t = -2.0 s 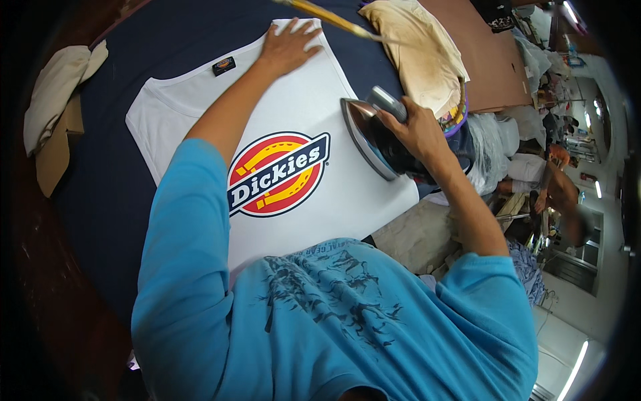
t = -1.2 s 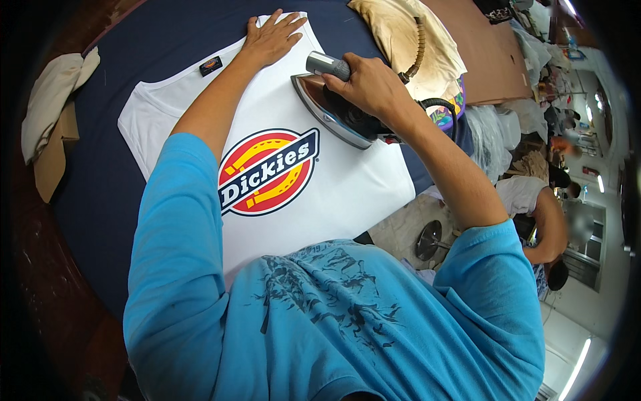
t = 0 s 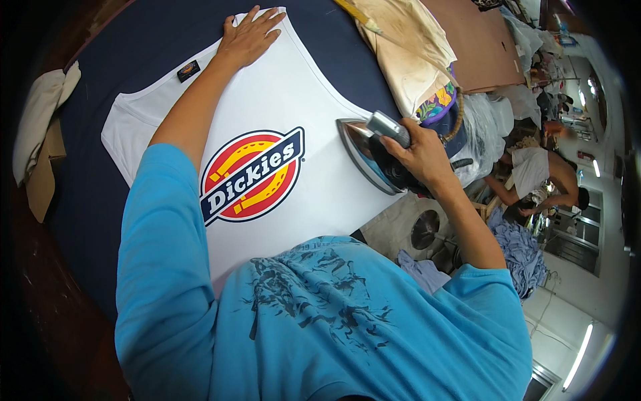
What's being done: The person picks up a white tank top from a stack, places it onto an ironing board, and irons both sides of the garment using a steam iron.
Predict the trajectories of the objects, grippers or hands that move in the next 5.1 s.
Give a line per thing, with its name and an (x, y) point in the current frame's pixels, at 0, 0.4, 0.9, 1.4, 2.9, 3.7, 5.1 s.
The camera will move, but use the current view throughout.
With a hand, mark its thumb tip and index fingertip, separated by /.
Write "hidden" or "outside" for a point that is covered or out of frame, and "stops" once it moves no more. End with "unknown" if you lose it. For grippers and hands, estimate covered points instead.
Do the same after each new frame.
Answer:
steam iron with grey handle: (385, 155) (404, 164) (376, 132) (304, 73) (159, 132) (130, 104) (164, 258)
right hand: (384, 140)/(400, 136) (408, 139)/(419, 132) (372, 111)/(390, 107) (292, 50)/(306, 33) (134, 153)/(135, 115) (87, 107)/(104, 81) (165, 278)/(149, 262)

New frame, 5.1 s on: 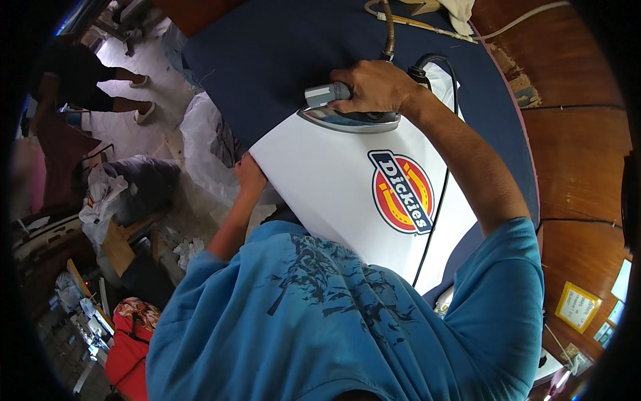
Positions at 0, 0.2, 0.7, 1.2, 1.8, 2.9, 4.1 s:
steam iron with grey handle: (353, 110) (348, 111) (316, 119) (313, 145) (314, 171) (421, 302) (391, 298)
left hand: (262, 161)/(259, 148) (265, 160)/(260, 149) (275, 158)/(268, 146) (240, 143)/(229, 130) (246, 128)/(241, 125) (305, 82)/(304, 86) (310, 131)/(318, 105)
right hand: (334, 106)/(342, 89) (332, 111)/(339, 93) (299, 128)/(299, 105) (280, 123)/(307, 101) (294, 126)/(318, 120) (443, 292)/(450, 288) (394, 304)/(410, 285)

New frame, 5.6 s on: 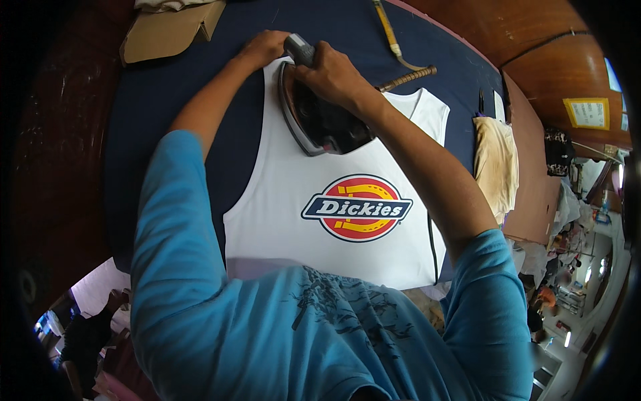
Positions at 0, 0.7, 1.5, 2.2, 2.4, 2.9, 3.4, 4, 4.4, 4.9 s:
steam iron with grey handle: (320, 108) (317, 101) (317, 85) (367, 145) (366, 144) (404, 111) (365, 103) (436, 140) (430, 125) (398, 127)
left hand: (297, 40)/(287, 45) (267, 63)/(264, 63) (267, 64)/(263, 63) (308, 55)/(296, 55) (310, 53)/(299, 51) (309, 55)/(297, 55) (301, 53)/(291, 55) (301, 52)/(292, 48) (303, 78)/(311, 60) unknown
right hand: (296, 69)/(314, 58) (292, 64)/(310, 53) (291, 44)/(310, 34) (347, 133)/(364, 120) (347, 132)/(362, 118) (395, 74)/(405, 72) (346, 73)/(359, 64) (436, 102)/(444, 101) (428, 88)/(436, 91) (390, 98)/(400, 88)

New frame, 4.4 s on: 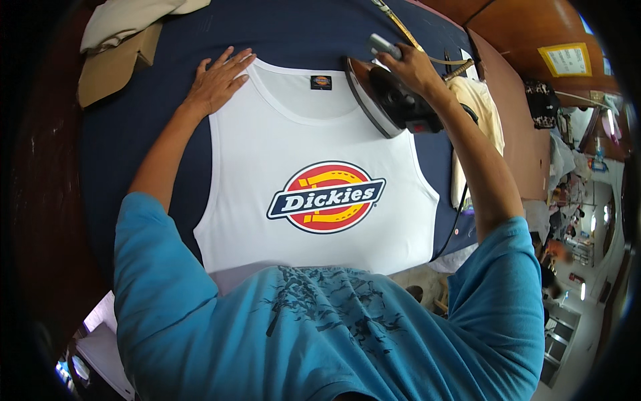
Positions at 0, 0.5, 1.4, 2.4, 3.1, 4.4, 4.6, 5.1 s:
steam iron with grey handle: (388, 94) (350, 103) (260, 126) (388, 148) (411, 86) (411, 115) (407, 85) (434, 203)
right hand: (375, 56)/(388, 57) (333, 76)/(345, 63) (229, 126)/(239, 99) (387, 147)/(391, 129) (412, 47)/(420, 48) (408, 74)/(420, 71) (402, 43)/(411, 41) (440, 180)/(447, 176)

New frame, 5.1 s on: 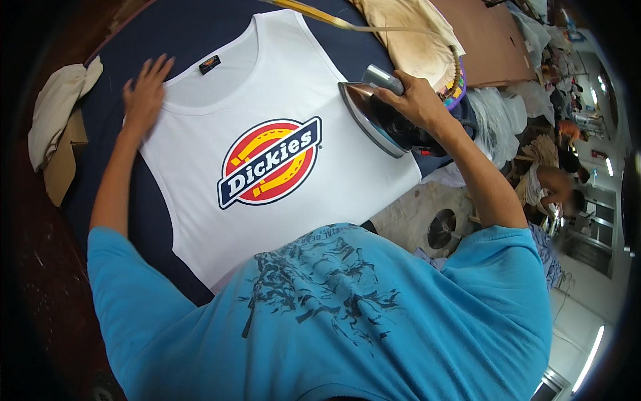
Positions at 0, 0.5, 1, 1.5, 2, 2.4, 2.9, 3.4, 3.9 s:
steam iron with grey handle: (388, 117) (390, 138) (390, 176) (313, 237) (247, 286) (231, 260) (281, 252) (300, 140) (166, 114)
left hand: (161, 84)/(170, 60) (290, 34)/(291, 16) (291, 34)/(292, 14) (183, 251)/(163, 243) (230, 291)/(237, 289) (231, 287)/(242, 293) (191, 251)/(174, 240) (140, 190)/(122, 188) (152, 188)/(142, 177)
right hand: (378, 89)/(390, 83) (385, 112)/(397, 105) (388, 179)/(390, 158) (312, 249)/(292, 224) (221, 302)/(209, 282) (194, 263)/(194, 237) (267, 267)/(244, 226) (275, 129)/(269, 93) (126, 112)/(136, 93)

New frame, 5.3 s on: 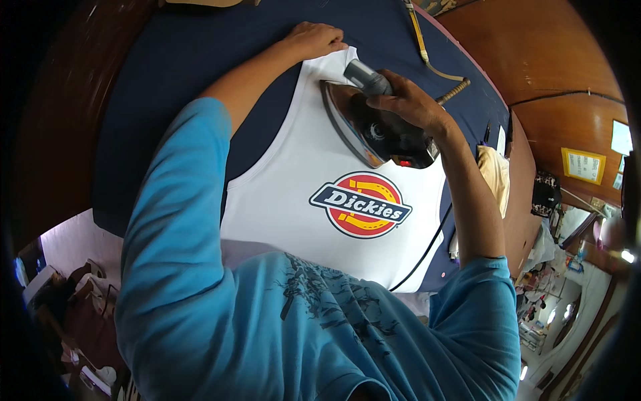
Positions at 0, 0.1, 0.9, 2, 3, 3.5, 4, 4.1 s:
steam iron with grey handle: (377, 122) (376, 121) (333, 125) (391, 144) (390, 158) (420, 166) stops
left hand: (344, 44)/(335, 44) (345, 47)/(334, 46) (309, 30)/(306, 23) (315, 118)/(320, 89) (322, 63)/(335, 49) (324, 64)/(335, 50) unknown
right hand: (365, 103)/(365, 84) (366, 97)/(370, 80) (308, 111)/(323, 91) (372, 135)/(387, 106) (382, 146)/(387, 128) (416, 160)/(423, 145) stops

